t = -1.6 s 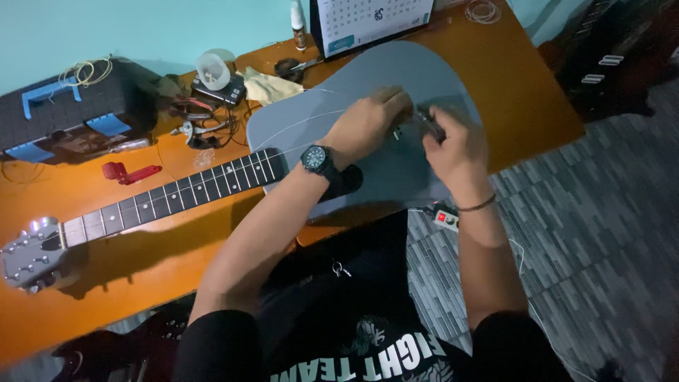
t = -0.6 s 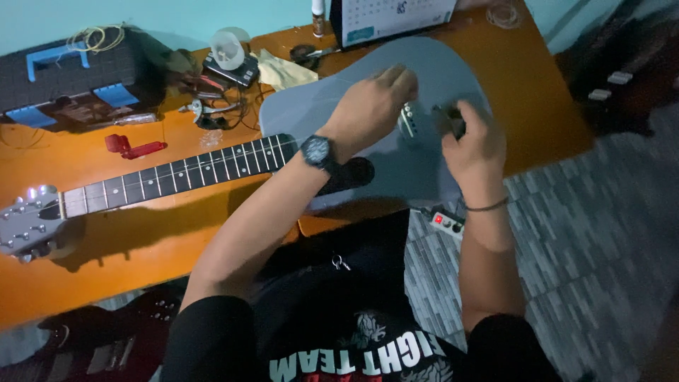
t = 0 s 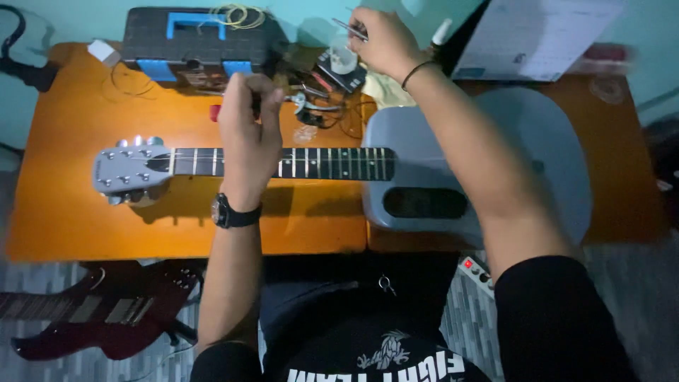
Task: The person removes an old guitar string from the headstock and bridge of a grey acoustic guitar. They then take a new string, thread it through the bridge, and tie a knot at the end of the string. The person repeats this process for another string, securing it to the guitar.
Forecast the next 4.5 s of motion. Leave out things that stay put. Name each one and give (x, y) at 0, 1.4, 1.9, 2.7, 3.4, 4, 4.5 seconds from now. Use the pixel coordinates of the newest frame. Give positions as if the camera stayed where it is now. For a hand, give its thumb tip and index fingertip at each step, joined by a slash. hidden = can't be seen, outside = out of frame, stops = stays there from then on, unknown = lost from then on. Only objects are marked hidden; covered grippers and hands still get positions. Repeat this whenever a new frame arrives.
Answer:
thicker bronze guitar string: hidden (286, 160) (314, 204) (336, 215) (301, 226) (357, 235) (280, 181)
small metal pliers: (351, 29) (382, 105) stops
left hand: (274, 87)/(273, 99) (249, 202)/(263, 211) (318, 224)/(320, 235) (310, 233)/(332, 231) (303, 247)/(320, 260) (343, 246)/(359, 251) (249, 234)/(251, 245)
right hand: (350, 42)/(355, 35) (314, 149)/(301, 142) (322, 243)/(337, 249) (372, 209)/(350, 204) (340, 252)/(341, 246) (358, 218)/(363, 223) (367, 129)/(362, 131)

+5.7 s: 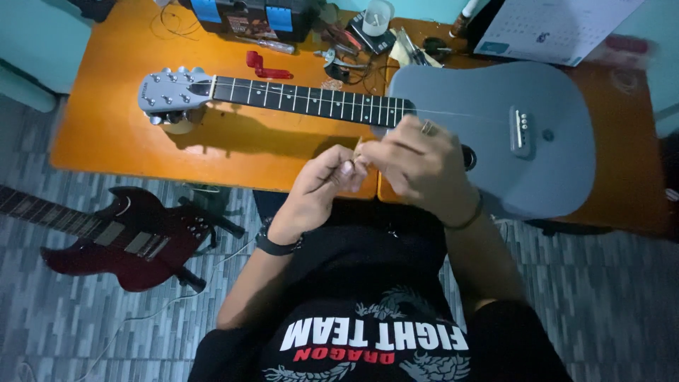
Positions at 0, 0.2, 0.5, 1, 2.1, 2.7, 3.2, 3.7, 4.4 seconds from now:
thicker bronze guitar string: (360, 151) (363, 169) (359, 164) (356, 158) (370, 162) (370, 159) (360, 175) (364, 164) (368, 152)
left hand: (346, 162)/(361, 176) (343, 172)/(356, 183) (334, 160)/(348, 168) (336, 148)/(349, 155) (355, 151)/(366, 154) (356, 156)/(359, 156) (369, 178)/(373, 180) (365, 183)/(350, 175) (352, 164)/(351, 163)
right hand: (371, 154)/(362, 149) (365, 142)/(360, 139) (359, 149)/(346, 147) (365, 163)/(344, 147) (360, 169)/(366, 151) (403, 135)/(383, 142) (407, 140)/(389, 140) (398, 154)/(383, 157) (407, 137)/(389, 138)

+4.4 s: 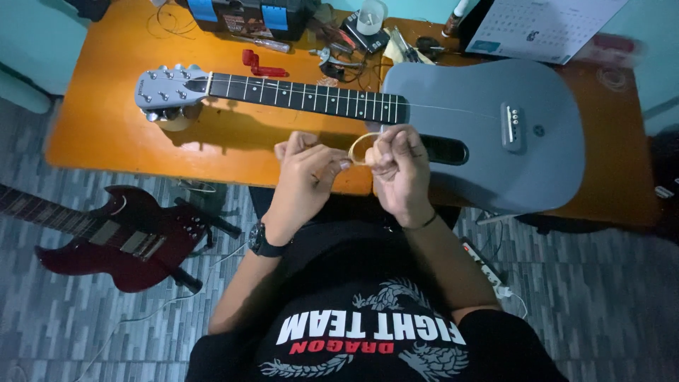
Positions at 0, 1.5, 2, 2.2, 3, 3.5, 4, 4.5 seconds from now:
thicker bronze guitar string: (364, 149) (354, 155) (368, 176) (367, 177) (354, 150) (347, 150) (347, 146) (357, 146)
left hand: (348, 161)/(347, 160) (343, 156)/(338, 170) (370, 198)/(375, 198) (371, 201)/(376, 197) (341, 156)/(340, 154) (327, 138)/(335, 140) (331, 135)/(333, 136) (343, 140)/(343, 133)
right hand: (402, 134)/(385, 135) (384, 158)/(373, 149) (378, 151)/(376, 144) (378, 148)/(375, 143) (378, 149)/(375, 145) (370, 157)/(365, 150) (384, 161)/(382, 142) (364, 171)/(363, 163)

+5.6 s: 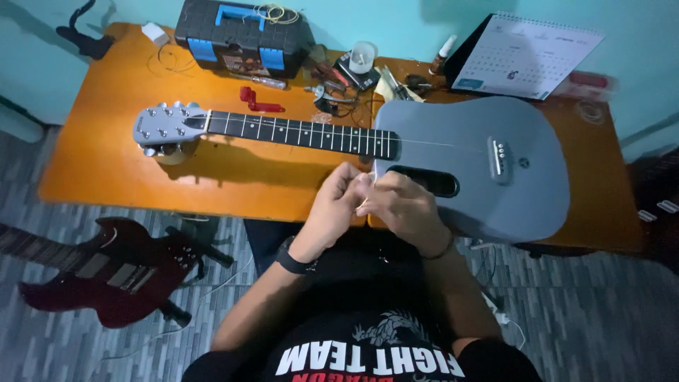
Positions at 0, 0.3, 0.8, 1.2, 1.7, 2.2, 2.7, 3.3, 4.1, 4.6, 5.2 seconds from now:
thicker bronze guitar string: (367, 189) (349, 214) (336, 166) (323, 162) (290, 125) (273, 28) (277, 22) (282, 16) stops
thinner bronze guitar string: (345, 135) (345, 135) (345, 135) (345, 135) (345, 135) (345, 135) (345, 135) (345, 135) (204, 116) (170, 112) (171, 109)
left hand: (363, 177)/(365, 187) (367, 200)/(366, 204) (313, 159)/(321, 163) (298, 150)/(304, 159) (268, 111)/(276, 121) (235, 174)/(252, 182) (268, 217)/(273, 232) (251, 204)/(248, 224) (148, 117)/(162, 109) (156, 110)/(150, 113) (167, 113)/(161, 114)
right hand: (361, 203)/(363, 195) (354, 204)/(350, 208) (335, 200)/(329, 191) (322, 200)/(328, 196) (292, 159)/(287, 147) (273, 23)/(274, 25) (254, 9)/(253, 13) (293, 96)/(295, 94) (201, 117)/(194, 113) (166, 120)/(177, 115) (171, 98)/(181, 104)

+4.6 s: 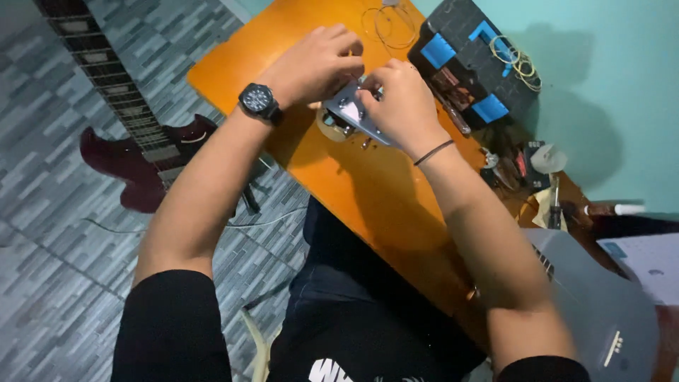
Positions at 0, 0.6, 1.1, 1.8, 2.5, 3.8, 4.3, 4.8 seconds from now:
thinner bronze guitar string: (363, 85) (368, 84) (378, 84) (395, 90) (582, 214) (674, 316) (613, 288) (591, 268)
small metal pliers: (555, 205) (555, 205) (555, 205) (555, 205) (555, 205) hidden (600, 367) (577, 348)
left hand: (356, 75)/(351, 76) (361, 85)/(353, 81) (361, 76)/(353, 76) (380, 67)/(389, 67) (510, 316)/(522, 314) (619, 348)/(625, 348) (604, 336)/(606, 344) (597, 334)/(597, 337)
right hand: (359, 93)/(368, 94) (381, 77)/(386, 91) (391, 70)/(392, 82) (403, 101)/(406, 95) (568, 229)/(583, 214) unknown

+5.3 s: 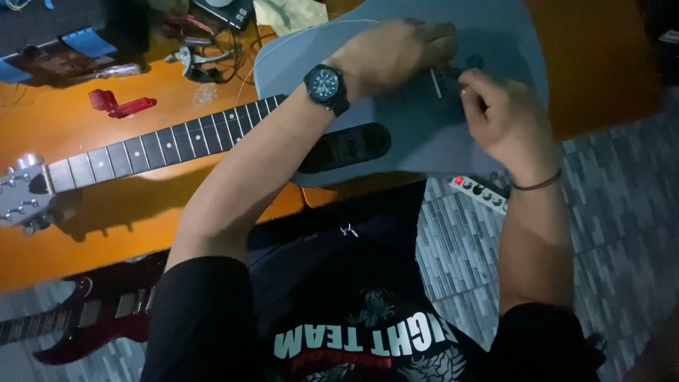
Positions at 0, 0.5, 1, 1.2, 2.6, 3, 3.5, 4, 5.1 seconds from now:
thinner bronze guitar string: (297, 34) (314, 30) (295, 22) hidden (216, 231) (206, 250) (216, 240) (268, 256) (260, 221)
small metal pliers: (454, 76) (490, 60) (413, 20) outside hidden hidden hidden hidden hidden
left hand: (429, 68)/(419, 74) (442, 54)/(461, 43) (283, 8)/(302, 0) (96, 2)/(114, 20) (199, 242)/(216, 247) (167, 292)/(185, 296) (224, 276)/(231, 264) (268, 262)/(282, 267) (244, 252)/(251, 243)
right hand: (467, 91)/(461, 89) (471, 68)/(480, 61) (381, 37)/(390, 9) outside (252, 225)/(246, 219) (258, 213)/(242, 199) (263, 260)/(277, 258) (294, 247)/(282, 252) (290, 237)/(297, 230)

